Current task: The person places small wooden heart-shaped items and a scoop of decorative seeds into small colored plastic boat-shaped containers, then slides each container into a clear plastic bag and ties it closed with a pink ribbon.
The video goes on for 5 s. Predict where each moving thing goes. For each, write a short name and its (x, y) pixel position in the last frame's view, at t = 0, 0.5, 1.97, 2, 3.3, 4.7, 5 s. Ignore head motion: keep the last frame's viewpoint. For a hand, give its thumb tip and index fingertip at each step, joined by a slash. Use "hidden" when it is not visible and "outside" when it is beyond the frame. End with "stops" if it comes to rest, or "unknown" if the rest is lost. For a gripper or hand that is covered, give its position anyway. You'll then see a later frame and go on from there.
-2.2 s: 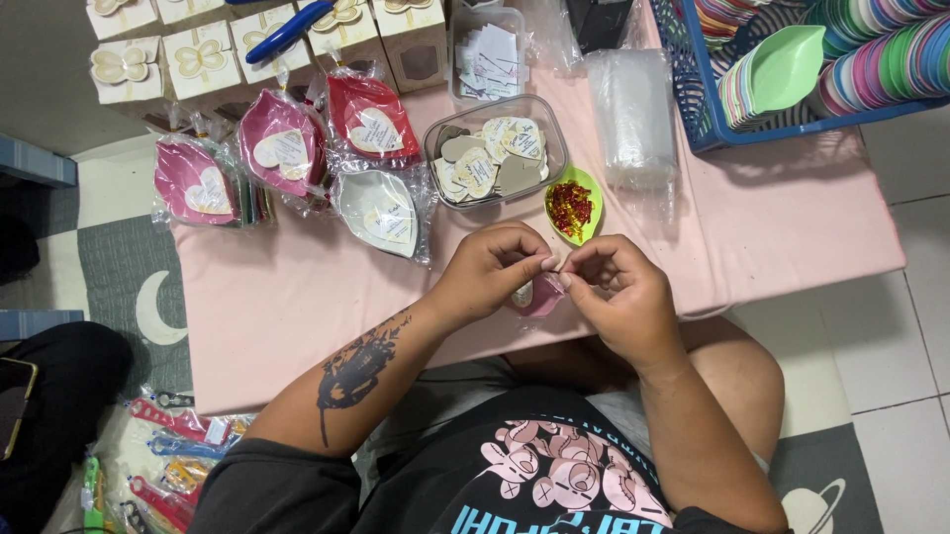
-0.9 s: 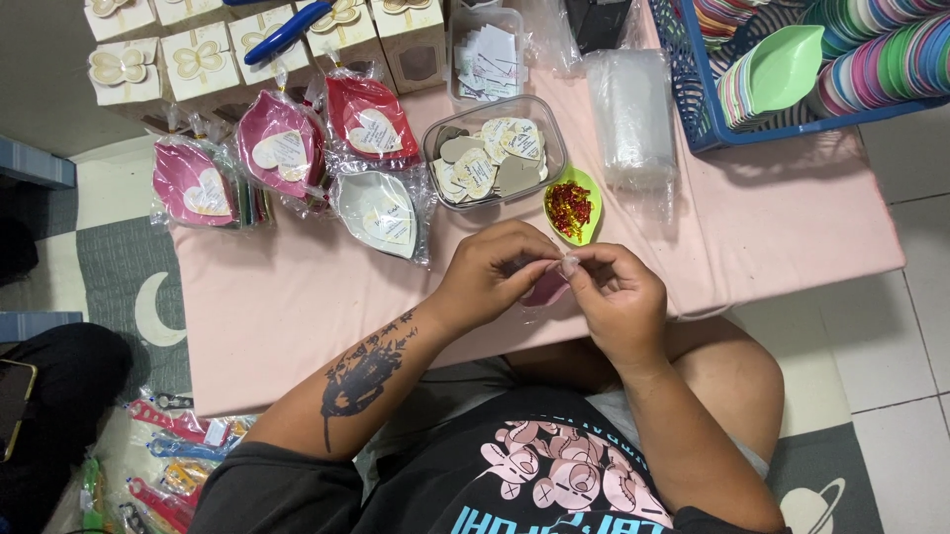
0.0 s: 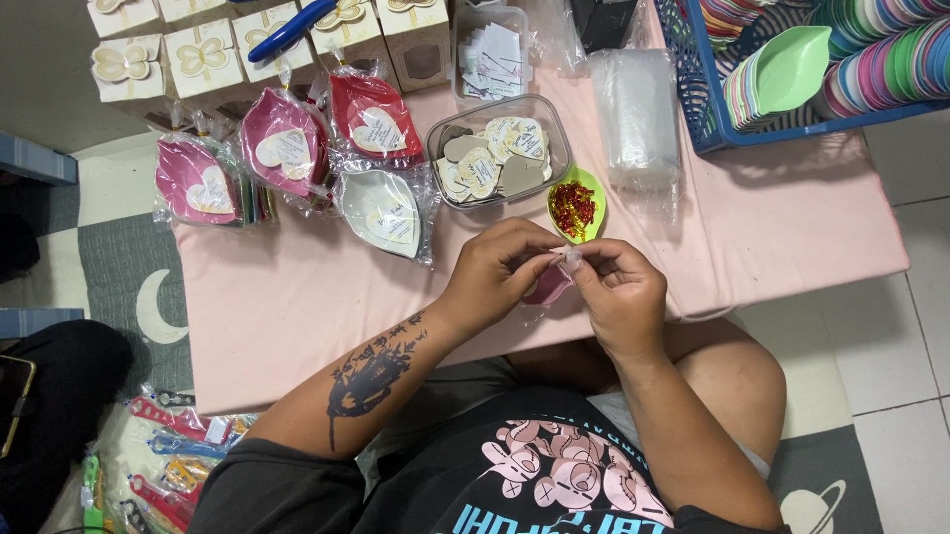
left hand: (556, 260)/(561, 241) (553, 261)/(557, 254) (555, 264)/(557, 259) (555, 264)/(557, 259) (561, 267)/(555, 264) (553, 263)/(559, 256) (555, 264)/(563, 256)
right hand: (568, 260)/(574, 249) (570, 262)/(577, 249) (574, 260)/(580, 240) (573, 260)/(580, 240) (568, 265)/(570, 268) (574, 259)/(570, 252) (579, 259)/(573, 253)

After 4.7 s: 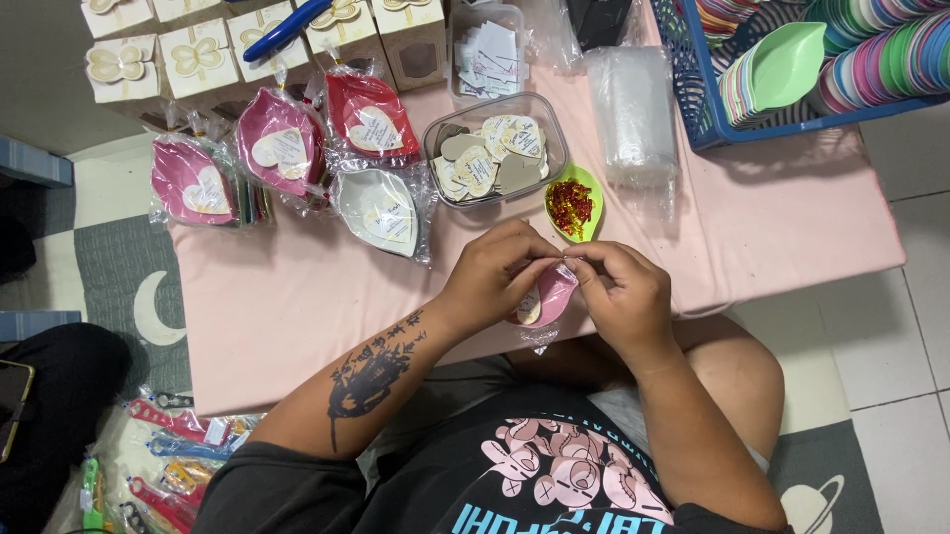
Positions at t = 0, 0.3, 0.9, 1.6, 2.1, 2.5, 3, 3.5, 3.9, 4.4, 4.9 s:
pink leaf-shaped dish in clear bag with heart tag: (546, 298) (548, 300) (550, 303) (542, 308) (549, 304) (546, 307) (546, 310) (546, 309) (550, 309) (542, 314) (562, 279)
left hand: (552, 262)/(558, 255) (554, 264)/(562, 255) (556, 277)/(554, 270) (552, 257)/(561, 266) (559, 281)/(561, 264) (561, 283)/(561, 269) (560, 284)/(562, 272) (556, 279)/(560, 273) (550, 278)/(550, 284) (556, 285)/(556, 273) (556, 271)/(562, 241)
right hand: (573, 258)/(569, 251) (577, 258)/(572, 252) (573, 258)/(571, 257) (573, 261)/(570, 259) (579, 264)/(576, 259) (579, 267)/(576, 260) (579, 269)/(575, 267) (582, 271)/(576, 267) (575, 276)/(571, 271) (578, 278)/(572, 274) (606, 251)/(604, 255)

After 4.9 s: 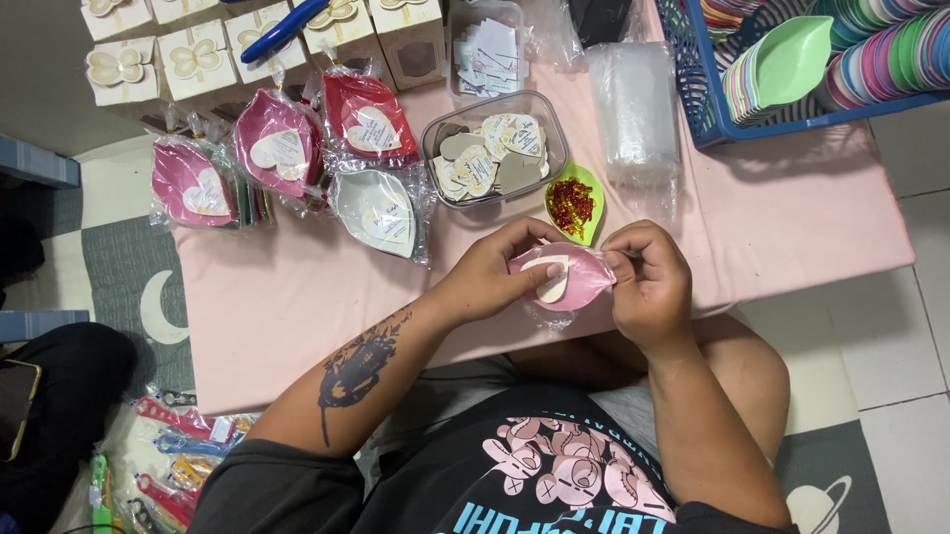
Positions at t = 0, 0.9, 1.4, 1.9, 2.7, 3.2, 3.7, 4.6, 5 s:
pink leaf-shaped dish in clear bag with heart tag: (563, 277) (557, 256) (549, 290) (472, 285) (369, 278) (359, 274) (355, 265) (344, 259) (338, 256)
left hand: (557, 269)/(562, 239) (538, 240)/(544, 214) (567, 301)/(556, 254) (498, 322)/(504, 295) (342, 294)/(333, 275) (337, 305)/(313, 269) (344, 296)/(339, 294) (367, 300)/(350, 287) (374, 294)/(341, 276)
right hand: (607, 249)/(605, 253) (587, 264)/(602, 236) (585, 253)/(587, 225) (596, 250)/(593, 239) (577, 251)/(571, 253) (576, 252)/(568, 255) (575, 255)/(566, 258) stops

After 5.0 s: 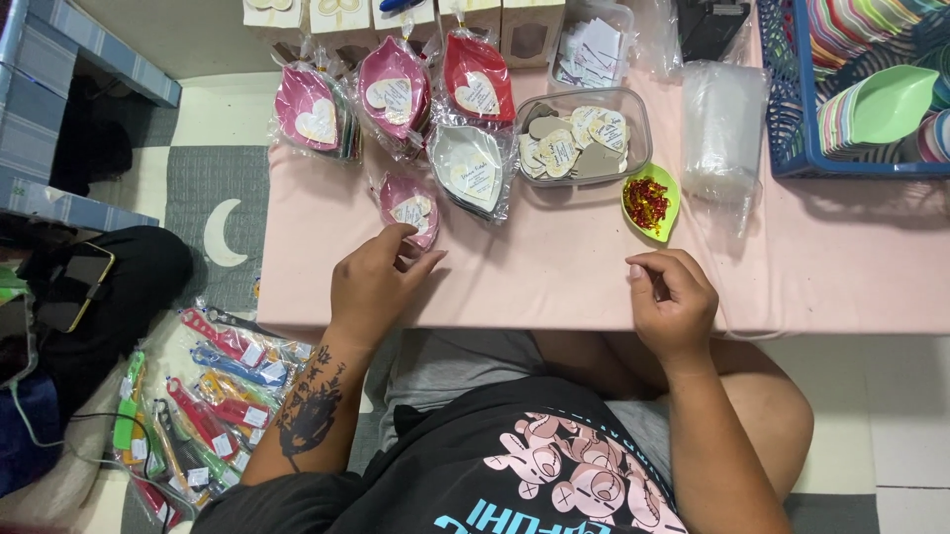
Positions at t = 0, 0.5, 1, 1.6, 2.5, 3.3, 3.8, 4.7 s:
clear plastic bag: hidden hidden hidden hidden hidden (757, 221) (754, 256) (696, 247)
left hand: (438, 254)/(411, 231) (591, 297)/(591, 295) (695, 219)/(729, 212) (718, 225)/(728, 194) (760, 221)/(755, 222) (733, 237)/(729, 224) (765, 256)/(722, 227) (675, 210)/(663, 147)
right hand: (637, 262)/(629, 264) (707, 246)/(708, 236) (745, 227)/(750, 221) (779, 225)/(769, 232) (807, 236)/(800, 247) (792, 236)/(775, 256) (777, 295)/(784, 312) (780, 245)/(768, 230)

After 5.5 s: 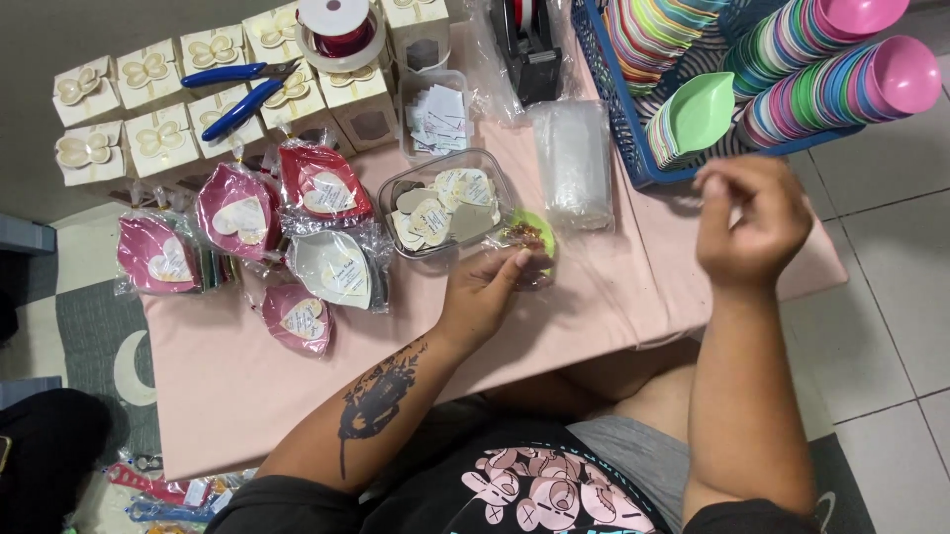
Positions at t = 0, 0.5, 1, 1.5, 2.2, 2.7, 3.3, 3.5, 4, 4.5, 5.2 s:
mint green leaf-shaped dish: (699, 113) (700, 115) (714, 112) (608, 270) (570, 290) (554, 272) (547, 273) (545, 271) (513, 235) (517, 241) (554, 277)
clear plastic bag: (520, 264) (516, 258) (513, 257) (501, 239) (496, 246) (502, 240) (501, 236) (509, 240) (515, 239) (522, 248) (561, 278)
left hand: (526, 262)/(543, 253) (523, 260)/(540, 254) (520, 255)/(536, 252) (492, 238)/(510, 242) (521, 245)/(533, 240) (542, 267)/(534, 239) (512, 247)/(523, 225) (525, 256)/(526, 242) (501, 234)/(496, 211) (529, 257)/(521, 249) (524, 266)/(523, 245)
right hand: (718, 173)/(715, 169) (734, 120)/(745, 131) (753, 109)/(758, 126) (623, 237)/(616, 230) (585, 261)/(584, 259) (581, 242)/(583, 245) (572, 242)/(572, 243) (575, 242)/(576, 250) (553, 265)/(561, 248) (553, 261)/(557, 249) (624, 257)/(615, 261)

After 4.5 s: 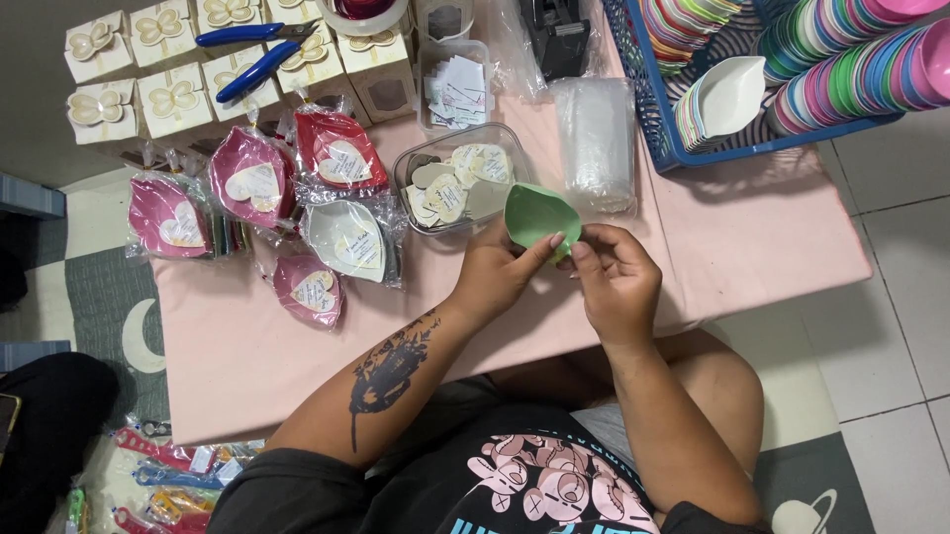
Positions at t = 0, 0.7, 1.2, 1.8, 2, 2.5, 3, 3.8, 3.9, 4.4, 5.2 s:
mint green leaf-shaped dish: (540, 220) (576, 258) (509, 271) (488, 280) (487, 283) (496, 279) (502, 258) (518, 272) (521, 273) (521, 273) (515, 295)
clear plastic bag: (545, 227) (583, 259) (524, 274) (515, 284) (514, 289) (519, 285) (524, 252) (537, 273) (538, 274) (530, 276) (529, 293)
wooden heart tag with label: hidden hidden hidden hidden hidden (503, 181) (611, 226) (562, 272) (555, 275) (512, 270) hidden
left hand: (552, 236)/(543, 228) (545, 246)/(544, 225) (498, 259)/(510, 230) (477, 261)/(501, 244) (479, 264)/(506, 246) (481, 262)/(507, 244) (461, 219)/(506, 212) (502, 246)/(523, 233) (498, 243)/(518, 234) (498, 247)/(518, 236) (532, 313)/(529, 261)
right hand: (576, 242)/(580, 229) (651, 239)/(641, 243) (569, 267)/(574, 268) (516, 180)/(510, 174) (487, 193)/(476, 178) (524, 181)/(517, 173) (629, 242)/(649, 220) (586, 267)/(592, 256) (588, 260)/(587, 255) (558, 274)/(551, 269) (559, 277)/(564, 280)

